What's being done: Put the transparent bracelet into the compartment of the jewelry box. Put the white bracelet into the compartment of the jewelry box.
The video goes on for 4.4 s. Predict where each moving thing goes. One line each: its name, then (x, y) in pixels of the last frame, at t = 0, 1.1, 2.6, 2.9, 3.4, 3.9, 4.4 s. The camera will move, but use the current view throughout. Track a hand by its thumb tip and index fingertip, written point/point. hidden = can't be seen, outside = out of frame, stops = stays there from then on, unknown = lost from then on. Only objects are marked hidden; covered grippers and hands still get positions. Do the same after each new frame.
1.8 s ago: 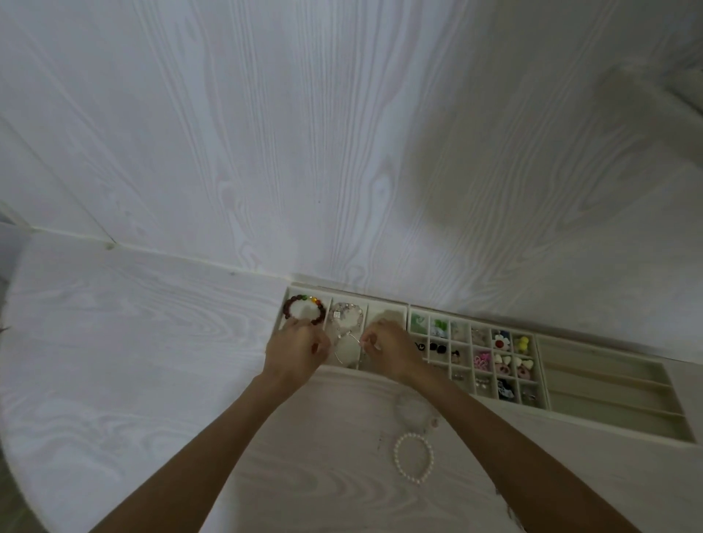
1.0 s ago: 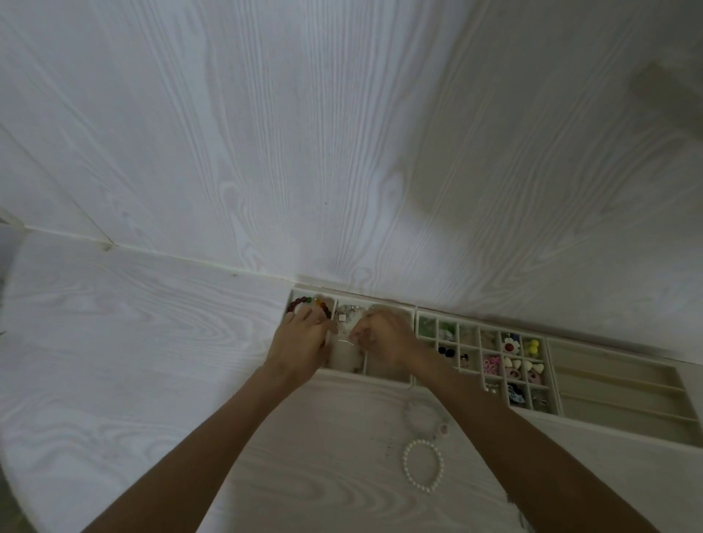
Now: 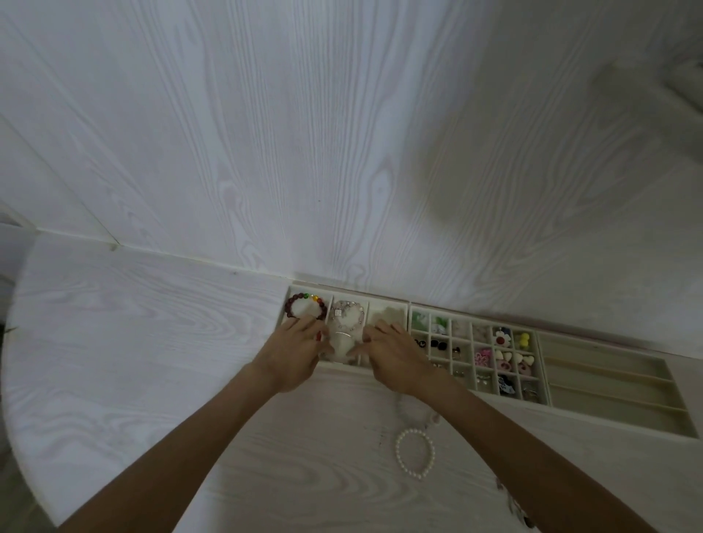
transparent bead bracelet: (416, 408) (425, 411) (382, 317) stops
left hand: (312, 369)/(328, 359) (413, 400)/(406, 398) (358, 327)/(368, 311) (354, 352)/(367, 342) (370, 330)/(382, 321) (364, 337)/(371, 325) (363, 349)/(379, 335)
right hand: (373, 355)/(345, 350) (441, 416)/(436, 406) (399, 307)/(399, 311) (398, 329)/(397, 319) (408, 334)/(404, 330) (408, 358)/(391, 337) (421, 344)/(406, 331)

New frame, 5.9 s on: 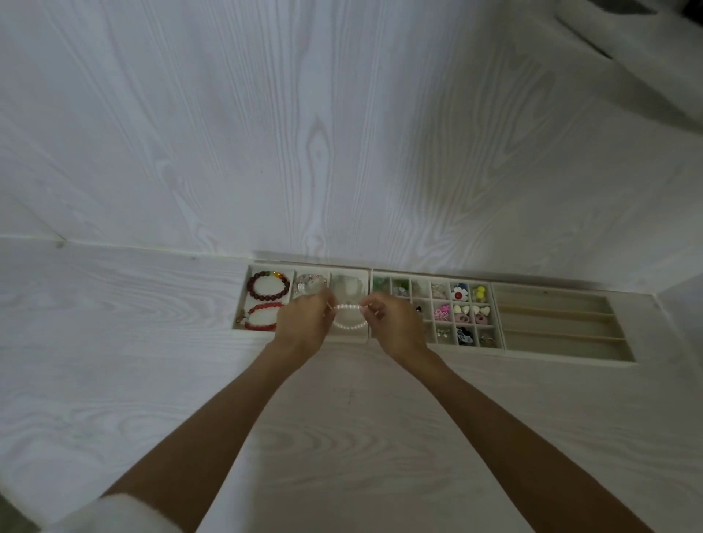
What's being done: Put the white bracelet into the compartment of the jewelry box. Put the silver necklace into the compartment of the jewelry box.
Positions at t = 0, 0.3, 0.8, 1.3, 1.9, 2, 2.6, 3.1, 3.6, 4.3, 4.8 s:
silver necklace with black pendant: (479, 436) (479, 436) (479, 436) (479, 436) (479, 436) (479, 436) (496, 438) (489, 436) (586, 394) (658, 281) (610, 277)
left hand: (334, 302)/(331, 300) (331, 307)/(333, 302) (328, 333)/(333, 340) (326, 330)/(325, 332) (409, 365)/(420, 357) (429, 385)/(438, 376) (491, 445)/(485, 419) (482, 453)/(481, 411) (567, 402)/(570, 402) (580, 303)/(579, 300) (559, 292)/(555, 286)
right hand: (363, 305)/(360, 302) (356, 309)/(358, 309) (375, 328)/(354, 310) (381, 347)/(361, 336) (506, 358)/(482, 347) (526, 378)/(503, 365) (520, 446)/(520, 433) (503, 437)/(493, 429) (609, 387)/(615, 386) outside (672, 275)/(661, 273)

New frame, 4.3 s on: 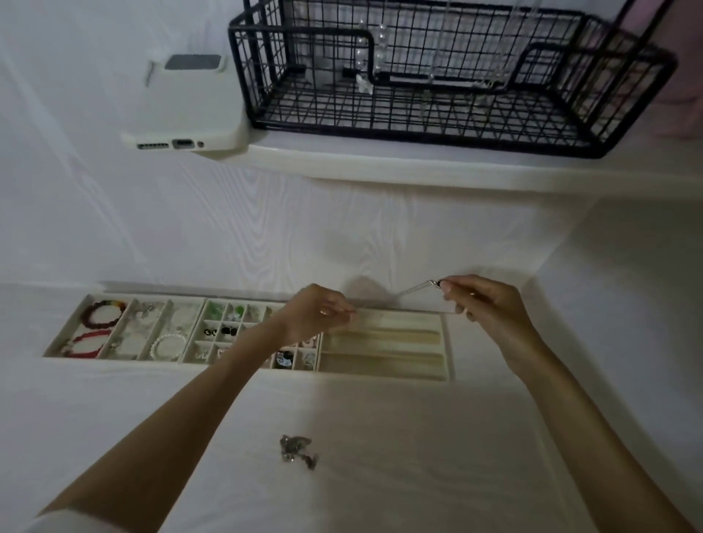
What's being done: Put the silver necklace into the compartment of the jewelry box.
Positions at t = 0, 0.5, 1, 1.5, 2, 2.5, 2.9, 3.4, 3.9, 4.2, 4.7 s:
silver necklace with black pendant: (395, 295) (407, 296) (390, 315) (385, 325) stops
left hand: (354, 320)/(355, 318) (372, 312)/(372, 307) (351, 315)/(351, 309) (342, 316)/(345, 314) (335, 308)/(341, 310) (339, 324)/(347, 318) (337, 326)/(345, 317) (338, 322)/(344, 313) (336, 318)/(340, 308) stops
right hand: (445, 284)/(440, 281) (456, 292)/(452, 290) (436, 314)/(437, 313) (426, 326)/(430, 325) (441, 313)/(437, 311) (472, 369)/(436, 345) (453, 339)/(428, 324) (369, 321)/(351, 317) (360, 322)/(355, 328) (364, 319)/(356, 319) (455, 329)/(425, 323)

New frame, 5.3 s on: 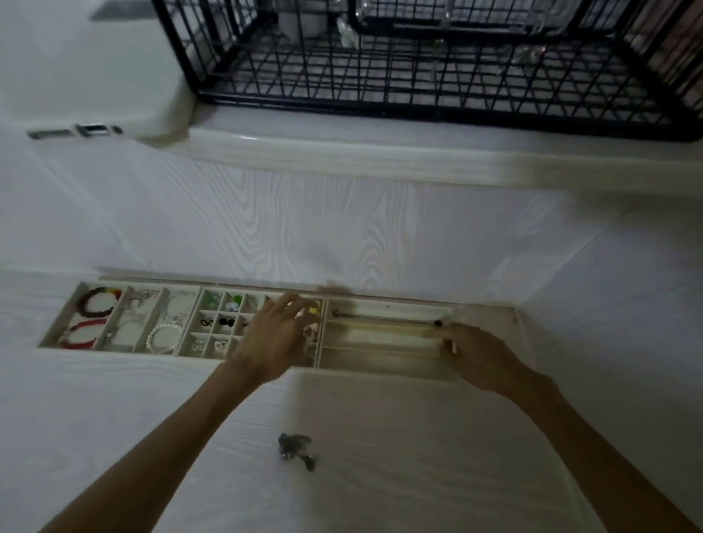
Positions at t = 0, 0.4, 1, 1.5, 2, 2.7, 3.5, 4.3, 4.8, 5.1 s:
silver necklace with round pendant: (293, 444) (293, 444) (288, 453) (291, 455) (274, 460) (269, 439) (353, 324) (403, 319) (387, 332) (388, 339)
left hand: (298, 345)/(316, 325) (261, 439)/(276, 414) (266, 455)/(271, 444) (286, 452)/(282, 443) (270, 453)/(264, 442) (277, 385)/(274, 402) (326, 356)/(329, 347) (368, 330)/(370, 323) (340, 327)/(344, 324) (332, 321)/(329, 318)
right hand: (439, 341)/(421, 330) (341, 443)/(325, 413) (308, 459)/(297, 451) (330, 468)/(298, 451) (296, 449)/(280, 418) (263, 414)/(272, 403) (388, 311)/(380, 306) (462, 309)/(448, 310) (436, 334)/(438, 331) (436, 341)/(440, 340)

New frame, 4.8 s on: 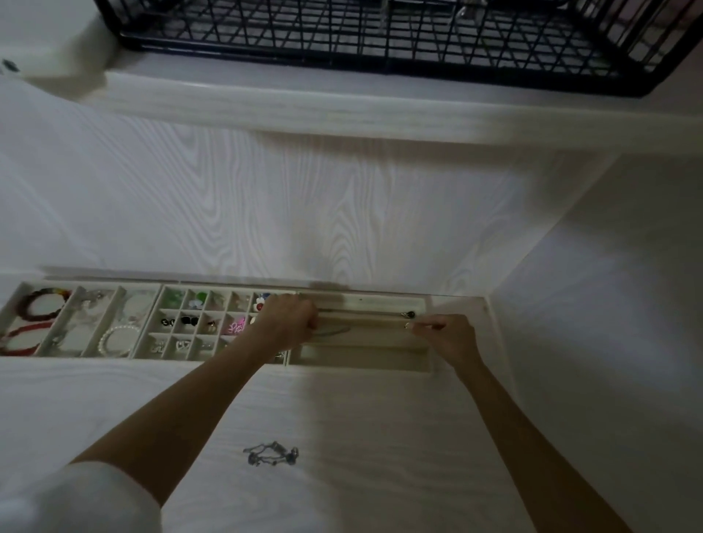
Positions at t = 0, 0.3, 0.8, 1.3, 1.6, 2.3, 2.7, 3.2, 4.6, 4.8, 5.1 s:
silver necklace with round pendant: (360, 325) (361, 333) (361, 336) (362, 336) (361, 337) (353, 335) (348, 334) (364, 336) stops
left hand: (312, 322)/(316, 319) (303, 315)/(300, 313) (304, 317)/(299, 315) (308, 337)/(319, 327) (303, 334)/(307, 329) (297, 334)/(305, 322) (300, 327)/(301, 322) (300, 325)/(297, 321) (234, 459)/(242, 435) (257, 472)/(253, 445) (237, 469)/(241, 464)
right hand: (409, 325)/(411, 321) (410, 333)/(414, 331) (419, 325)/(422, 325) (437, 349)/(410, 325) (429, 345)/(409, 328) (371, 335)/(347, 325) (346, 336)/(332, 325) (428, 324)/(411, 317) (300, 462)/(289, 431) (285, 465)/(281, 448) (288, 457)/(291, 456)

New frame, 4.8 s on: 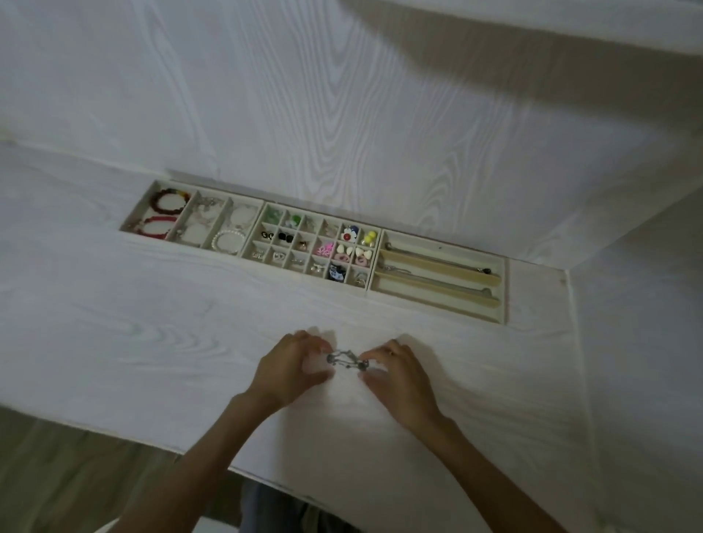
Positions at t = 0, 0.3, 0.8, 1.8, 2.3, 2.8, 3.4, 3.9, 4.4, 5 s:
thin silver chain necklace: (347, 360) (343, 363) (331, 362) (417, 320) (458, 254) (495, 251) (462, 289) (435, 298) stops
left hand: (334, 369)/(332, 349) (318, 363)/(321, 360) (309, 359)/(319, 346) (438, 318)/(449, 304) (413, 287)/(420, 283) (431, 268)/(432, 264) (408, 277)/(412, 276) (389, 284)/(390, 280) (383, 281)/(384, 280) (368, 308)/(396, 274)
right hand: (359, 370)/(356, 356) (361, 364)/(363, 365) (341, 353)/(342, 347) (449, 279)/(452, 278) (544, 218)/(550, 221) (584, 225)/(588, 230) (535, 283)/(533, 287) (493, 304)/(493, 304) (501, 299)/(502, 308) (518, 330)/(491, 305)

